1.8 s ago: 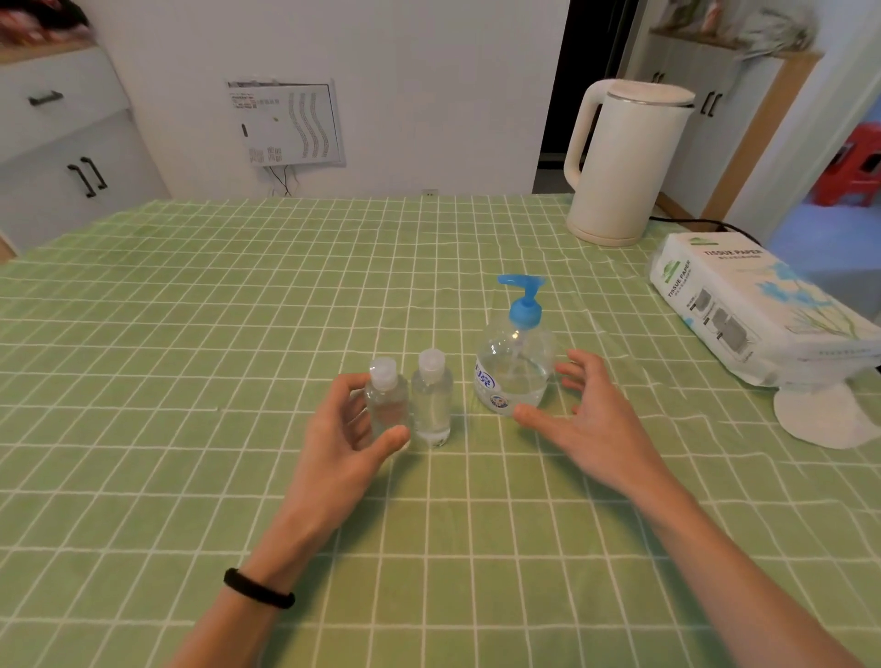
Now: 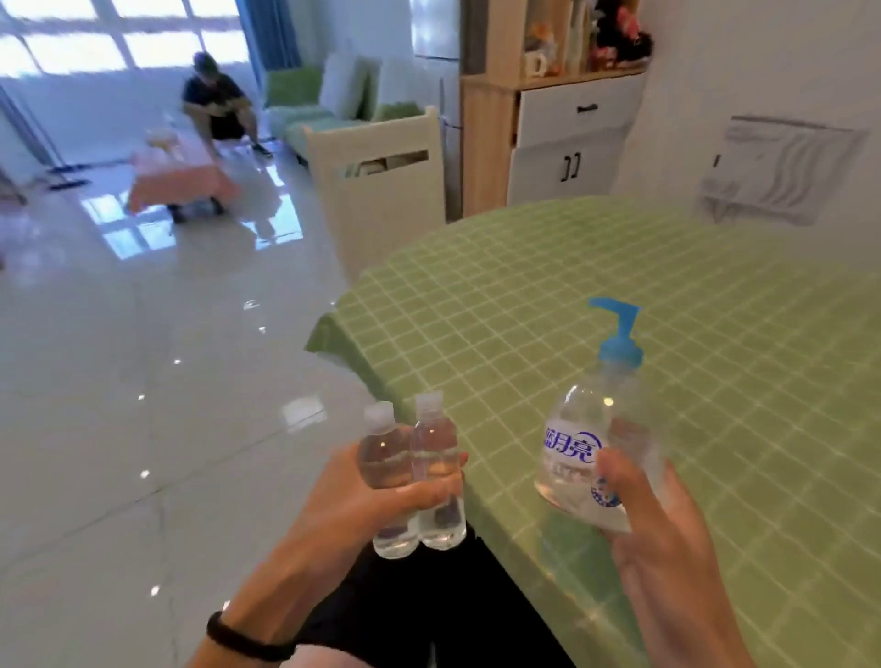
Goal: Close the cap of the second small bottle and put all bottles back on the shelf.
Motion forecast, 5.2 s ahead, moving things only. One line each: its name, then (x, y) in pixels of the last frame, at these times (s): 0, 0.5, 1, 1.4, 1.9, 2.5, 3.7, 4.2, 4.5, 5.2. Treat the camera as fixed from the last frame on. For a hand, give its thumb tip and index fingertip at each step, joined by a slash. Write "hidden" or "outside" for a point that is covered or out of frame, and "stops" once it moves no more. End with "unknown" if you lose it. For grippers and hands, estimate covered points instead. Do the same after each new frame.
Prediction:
pair of small clear bottles with white caps: (414, 478) (245, 454) (61, 429) outside outside (25, 102) (280, 57) (349, 44) (394, 41) (474, 35)
clear soap bottle with blue pump: (600, 438) (418, 371) (277, 319) (184, 285) (126, 151) (189, 121) (323, 77) (386, 60) (417, 54) (494, 36)

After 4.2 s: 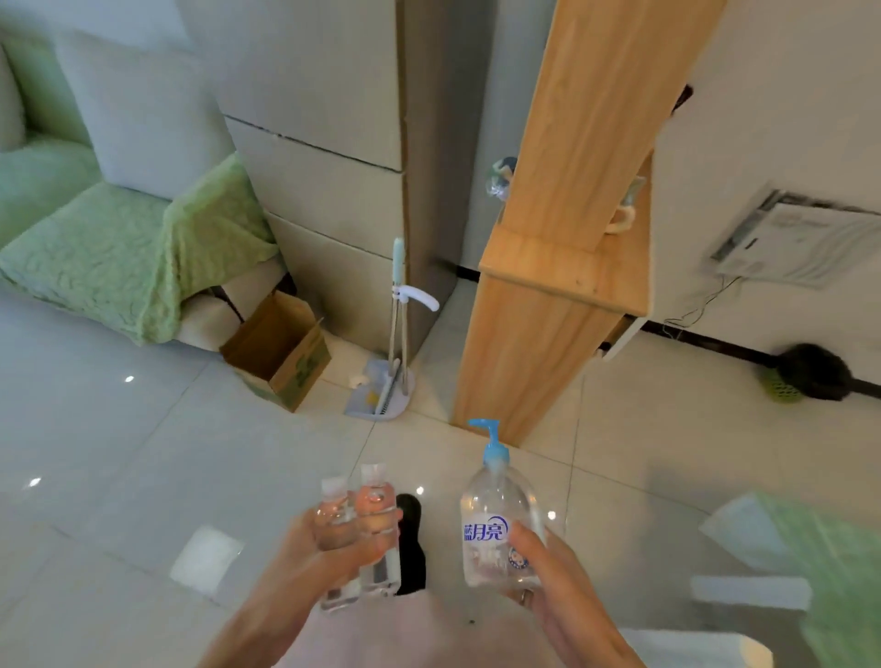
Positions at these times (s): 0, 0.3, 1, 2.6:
pair of small clear bottles with white caps: (358, 539) (415, 376) (527, 228) hidden
clear soap bottle with blue pump: (501, 521) (511, 402) (608, 251) (608, 251)
left hand: (392, 549)/(395, 503) (441, 390)/(443, 362) (544, 240)/(542, 223) unknown
right hand: (497, 539)/(483, 512) (504, 409)/(505, 399) (591, 261)/(601, 257) (591, 264)/(616, 233)

